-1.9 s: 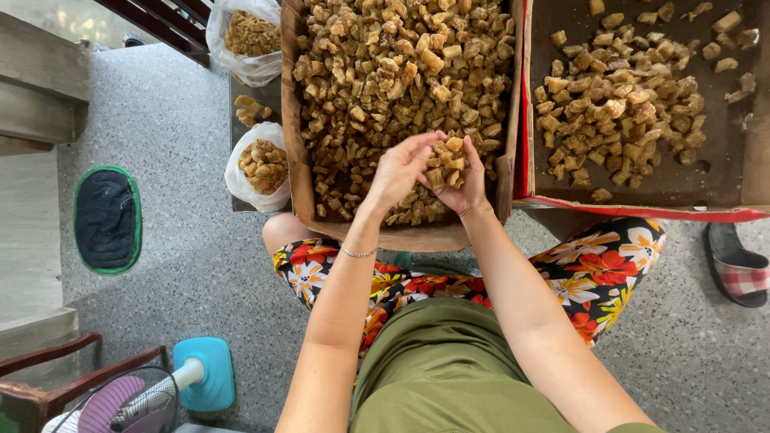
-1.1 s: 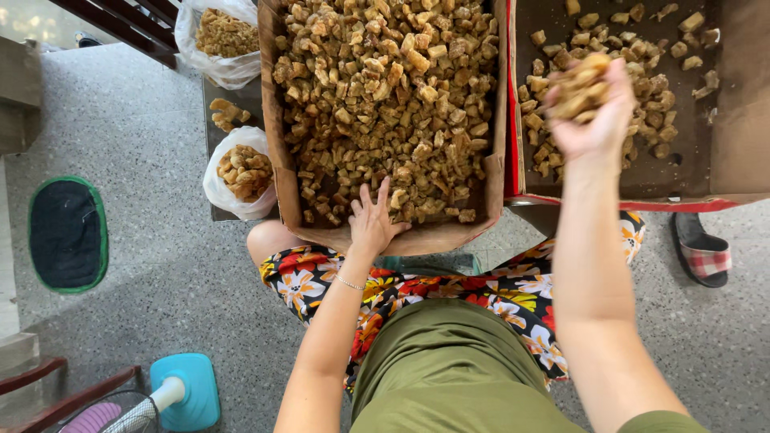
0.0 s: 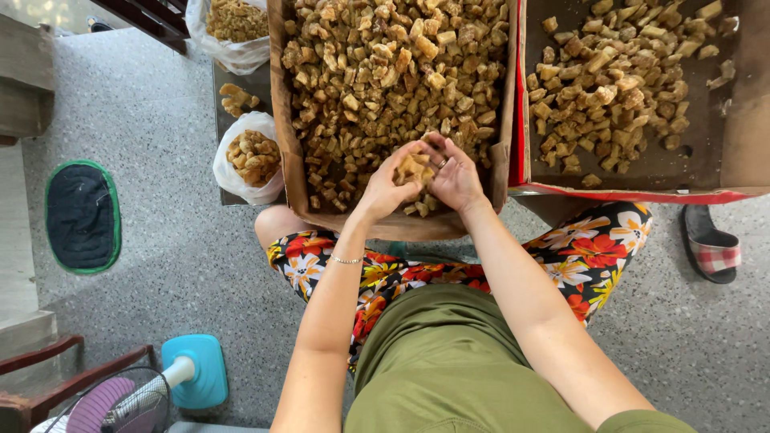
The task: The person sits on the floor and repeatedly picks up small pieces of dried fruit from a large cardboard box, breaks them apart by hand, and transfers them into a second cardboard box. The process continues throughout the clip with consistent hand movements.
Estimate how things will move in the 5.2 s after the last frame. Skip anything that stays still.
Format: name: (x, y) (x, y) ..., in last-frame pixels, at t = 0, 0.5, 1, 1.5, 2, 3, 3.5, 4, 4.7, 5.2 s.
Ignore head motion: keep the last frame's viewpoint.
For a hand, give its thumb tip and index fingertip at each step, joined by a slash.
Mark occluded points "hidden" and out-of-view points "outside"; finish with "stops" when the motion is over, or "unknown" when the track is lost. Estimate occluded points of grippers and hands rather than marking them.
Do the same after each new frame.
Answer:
handful of dried fruit pieces: (414, 171) (430, 152) (429, 155) (426, 153) (433, 152) (424, 156) (428, 158) (427, 156) (442, 151) (465, 143)
left hand: (418, 186)/(414, 144) (400, 159)/(401, 141) (414, 164)/(414, 146) (420, 151)/(413, 149) (419, 148)/(426, 143) (412, 139)/(413, 146) (414, 144)/(420, 144) (419, 142)/(415, 142) (413, 142)/(416, 137) (431, 189)/(431, 173)
right hand: (448, 139)/(432, 132) (455, 133)/(440, 123) (447, 149)/(436, 126) (437, 146)/(424, 141) (451, 136)/(440, 133) (427, 152)/(421, 145) (439, 143)/(430, 144) (425, 155)/(422, 146) (455, 137)/(442, 129) (484, 122)/(471, 122)

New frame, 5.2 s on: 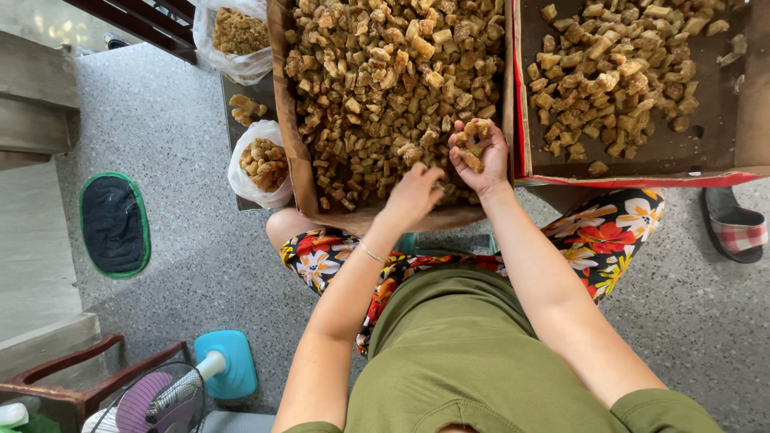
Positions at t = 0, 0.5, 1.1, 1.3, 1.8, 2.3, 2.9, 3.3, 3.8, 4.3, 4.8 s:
handful of dried fruit pieces: (470, 144) (456, 150) (440, 168) (440, 169) (447, 158) (452, 159) (451, 153) (449, 154) (447, 154) (541, 91) hidden
left hand: (438, 193)/(438, 177) (391, 155)/(406, 143) (411, 140)/(419, 140) (406, 141)/(423, 144) (416, 142)/(421, 142) (438, 152)/(439, 147) (420, 153)/(416, 129) (423, 156)/(424, 136) (410, 153)/(412, 137) (407, 159)/(393, 131) (414, 161)/(403, 136)
right hand: (489, 122)/(475, 123) (471, 125)/(456, 125) (440, 146)/(431, 151) (441, 150)/(433, 152) (458, 134)/(446, 130) (477, 114)/(429, 120) (467, 117)/(430, 118) (478, 114)/(429, 117) (481, 112)/(432, 115) (564, 58)/(551, 52) (486, 104)/(479, 96)

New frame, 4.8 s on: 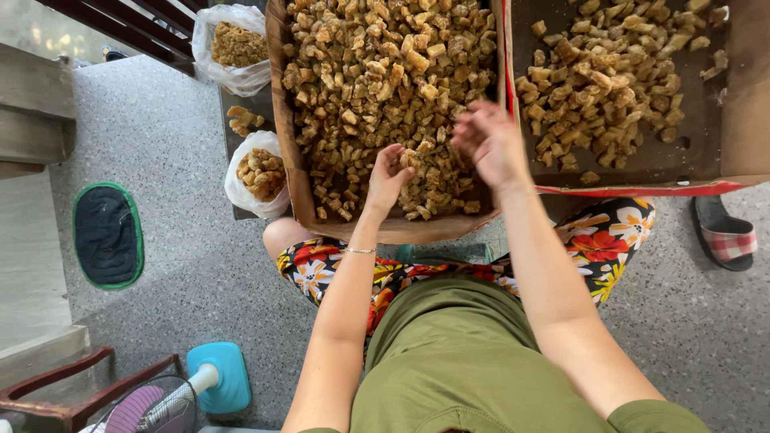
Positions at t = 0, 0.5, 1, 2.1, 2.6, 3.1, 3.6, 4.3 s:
handful of dried fruit pieces: (408, 160) (414, 162) (423, 162) (424, 168) (420, 167) (414, 170) stops
left hand: (412, 168)/(401, 144) (415, 172)/(409, 158) (401, 165)/(406, 152) (415, 157)/(413, 155) (411, 156)/(423, 159) (407, 156)/(414, 169) (413, 160)/(409, 170) (408, 167)/(407, 171)
right hand: (482, 112)/(475, 105) (423, 167)/(417, 153) (440, 154)/(426, 150) (424, 168)/(420, 171) (424, 172)/(424, 173) (416, 178)/(420, 181) (415, 182)/(418, 164) (416, 175)/(416, 172)

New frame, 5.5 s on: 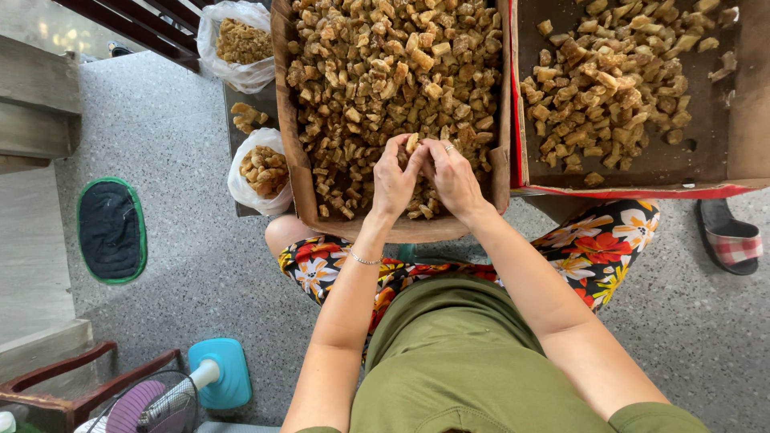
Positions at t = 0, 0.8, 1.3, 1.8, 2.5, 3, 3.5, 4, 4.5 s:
handful of dried fruit pieces: (414, 144) (415, 156) (415, 159) (429, 150) (425, 155) (430, 149) (429, 149) (415, 146) (431, 152)
left hand: (423, 147)/(411, 137) (403, 142)/(416, 157) (401, 147)/(413, 159) (413, 149)/(416, 135) (418, 145)/(419, 153) (415, 143)/(418, 115) (425, 141)/(422, 145) (398, 123)/(416, 123) (424, 147)/(434, 136)
right hand: (424, 160)/(424, 142) (418, 157)/(414, 171) (428, 157)/(421, 171) (434, 152)/(419, 162) (424, 165)/(427, 164) (448, 138)/(440, 166) (437, 139)/(441, 168) (423, 157)/(422, 149) (437, 144)/(443, 170)

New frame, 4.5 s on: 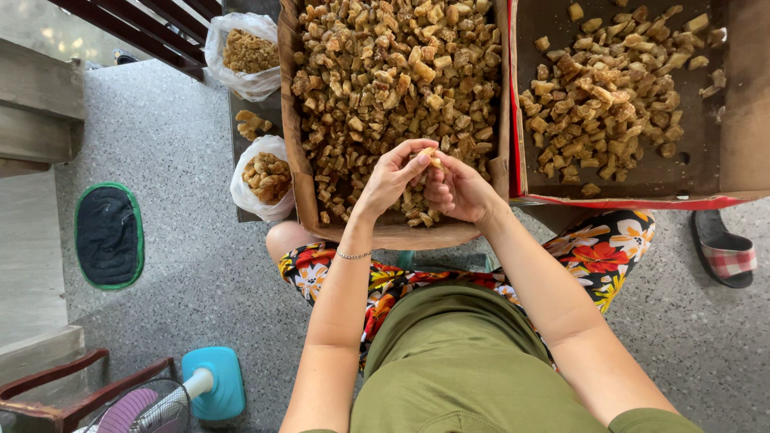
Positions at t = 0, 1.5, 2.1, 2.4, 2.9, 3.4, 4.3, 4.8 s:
handful of dried fruit pieces: (434, 160) (494, 148) (446, 173) (457, 166) (463, 166) (452, 165) (458, 162) (458, 162)
left hand: (428, 155)/(437, 144) (456, 165)/(463, 132) (390, 139)/(403, 134) (405, 131)/(405, 114) (420, 160)/(415, 145) (443, 175)/(449, 141) (415, 163)/(416, 131) (412, 161)/(411, 127)
right hand: (440, 152)/(445, 177) (518, 124)/(503, 123) (474, 143)/(442, 146) (484, 139)/(455, 143) (481, 139)/(467, 140) (476, 139)/(442, 141) (481, 139)/(457, 137) (485, 138)/(456, 134)

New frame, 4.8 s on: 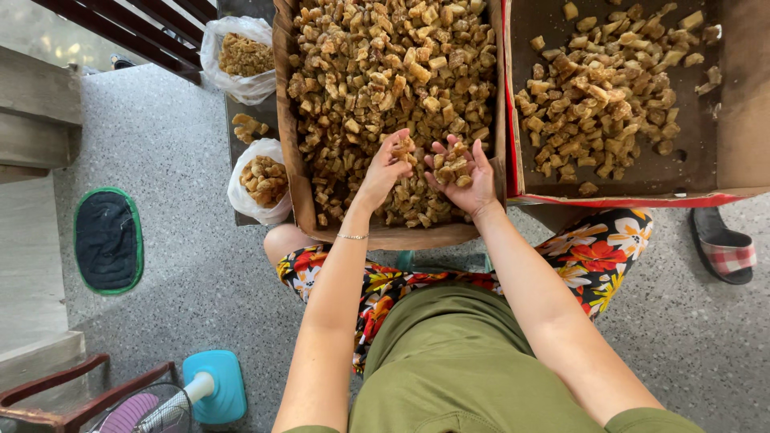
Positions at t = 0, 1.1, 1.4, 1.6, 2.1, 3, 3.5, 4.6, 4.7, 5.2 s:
handful of dried fruit pieces: (454, 165) (451, 166) (461, 162) (528, 112) hidden hidden hidden hidden hidden hidden
left hand: (408, 165)/(407, 131) (413, 164)/(427, 129) (422, 203)/(402, 169) (428, 208)/(406, 169) (406, 203)/(396, 171) (407, 146)/(410, 125) (426, 171)/(420, 162) (424, 165)/(425, 157) (416, 159)/(425, 155) (401, 147)/(399, 129)
right hand: (481, 140)/(451, 137) (471, 143)/(447, 139) (481, 135)/(458, 134) (574, 84)/(522, 89) (553, 82)/(537, 80) (468, 145)/(438, 146) (478, 141)/(446, 141) (440, 163)/(434, 157) (441, 161)/(434, 155) (473, 141)/(449, 142)

